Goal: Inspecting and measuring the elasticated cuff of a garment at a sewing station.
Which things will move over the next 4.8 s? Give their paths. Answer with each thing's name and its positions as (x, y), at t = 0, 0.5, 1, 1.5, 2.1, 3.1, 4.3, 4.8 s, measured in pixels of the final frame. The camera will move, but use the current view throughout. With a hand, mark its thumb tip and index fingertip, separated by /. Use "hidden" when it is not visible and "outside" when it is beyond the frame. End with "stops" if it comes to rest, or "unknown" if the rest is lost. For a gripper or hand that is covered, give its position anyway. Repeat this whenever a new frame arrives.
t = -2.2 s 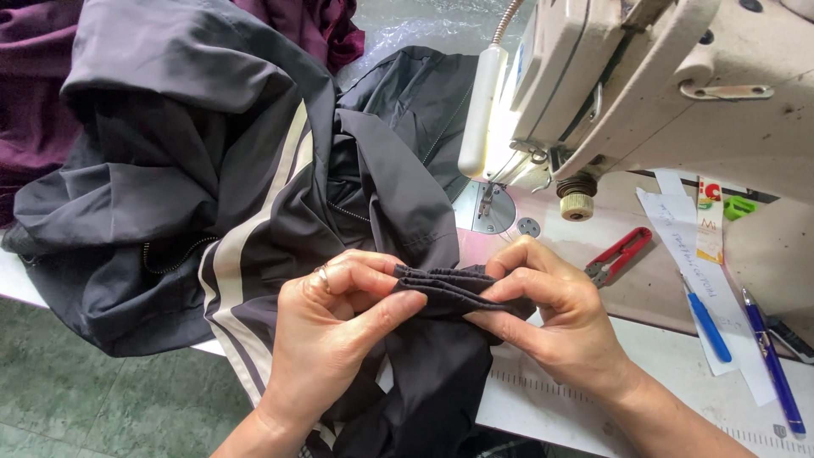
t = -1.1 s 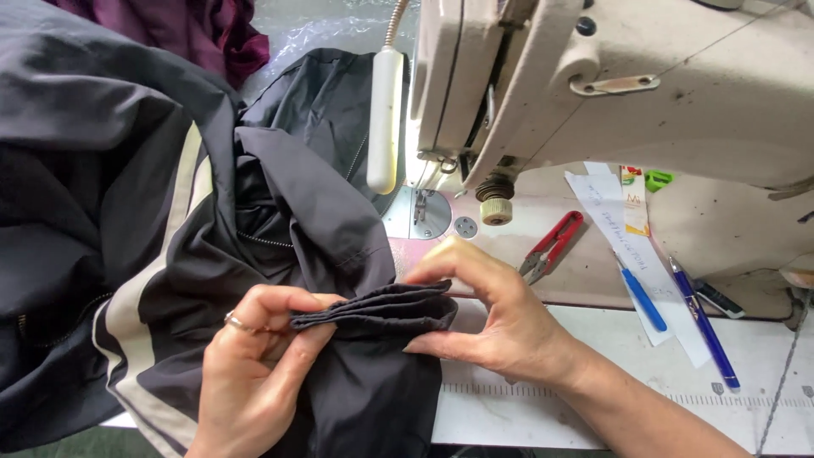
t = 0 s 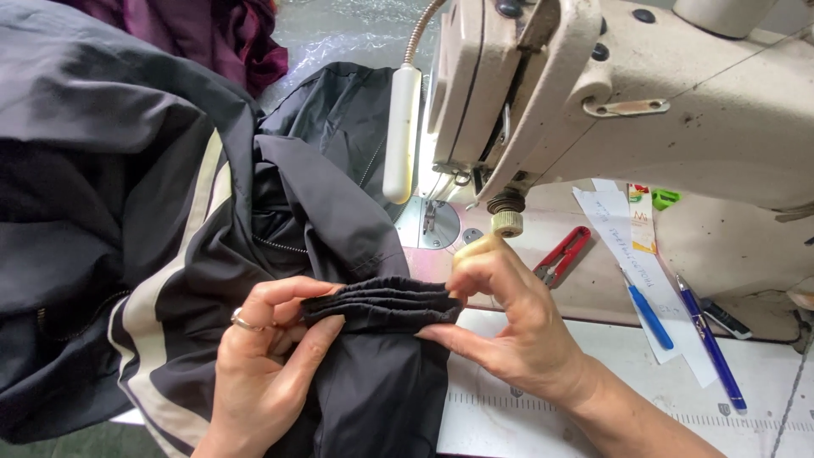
dark grey jacket with cream stripes and elastic cuffs: (244, 265) (236, 279) (242, 287) (251, 284) (261, 261) (266, 253) stops
left hand: (337, 323)/(326, 294) (363, 352)/(370, 359) (421, 420)/(386, 390) (404, 317)/(409, 277) (449, 270)/(450, 273) (441, 262)/(435, 261) (433, 259)/(439, 263) (426, 265)/(431, 260)
right hand: (423, 330)/(455, 293) (436, 334)/(446, 312) (432, 345)/(418, 345) (457, 306)/(457, 305) (463, 276)/(466, 267) (458, 276)/(450, 253) (460, 269)/(453, 266) (454, 272)/(446, 261)

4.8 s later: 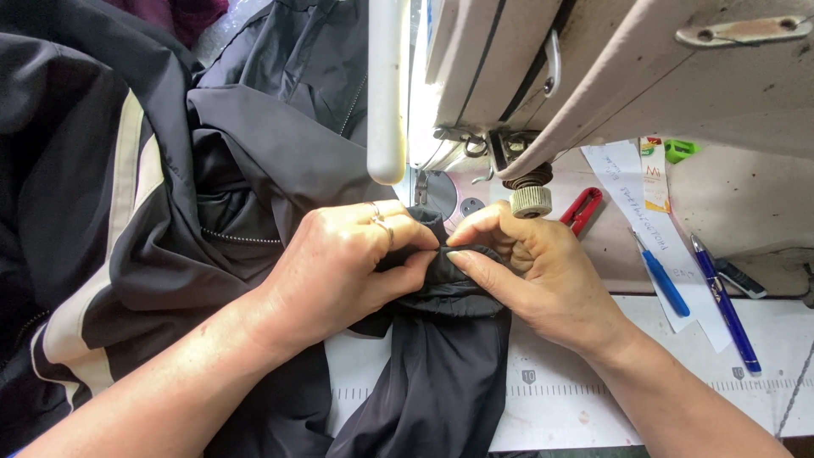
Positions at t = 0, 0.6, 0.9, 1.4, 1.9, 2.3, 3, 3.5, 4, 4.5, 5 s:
left hand: (426, 255)/(432, 249) (423, 265)/(438, 271) (426, 271)/(427, 280) (437, 278)/(436, 279) (428, 277)/(430, 285) (417, 279)/(424, 282) (413, 284)/(420, 287) (433, 283)/(431, 280) (430, 266)/(433, 270) (418, 257)/(414, 269) (411, 259)/(428, 271)
right hand: (460, 260)/(449, 247) (448, 253)/(443, 257) (449, 255)/(444, 255) (446, 261)/(444, 261) (454, 263)/(453, 259) (446, 277)/(445, 264) (445, 278)/(446, 280) (453, 261)/(460, 263) (454, 262)/(448, 263) (452, 297)/(436, 248) (449, 261)/(439, 260)

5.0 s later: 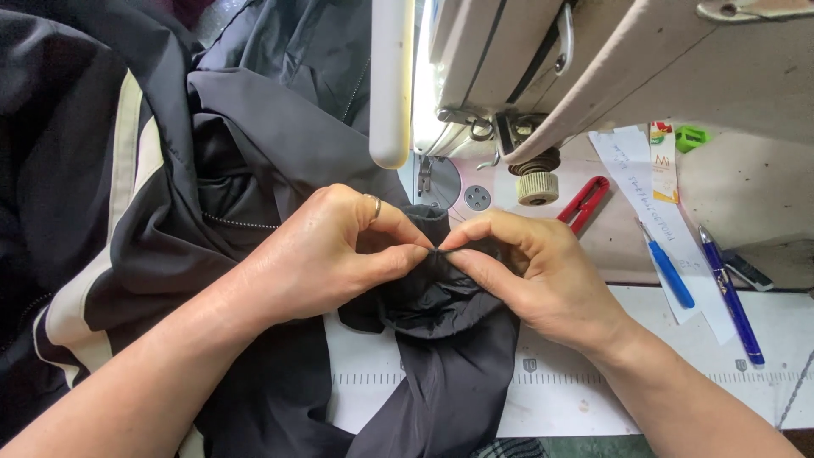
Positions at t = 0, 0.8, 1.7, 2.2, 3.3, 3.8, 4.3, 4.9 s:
left hand: (417, 253)/(434, 265) (419, 256)/(381, 272) (401, 263)/(396, 266) (406, 263)/(401, 269) (443, 258)/(418, 249) (442, 241)/(436, 241) (440, 237)/(433, 240) (437, 240)/(420, 233)
right hand: (456, 255)/(445, 253) (449, 265)/(439, 266) (451, 309)/(445, 273) (437, 277)/(435, 272) (465, 232)/(456, 233) (468, 234)/(459, 225) (460, 243)/(452, 236) (457, 245)/(449, 234)

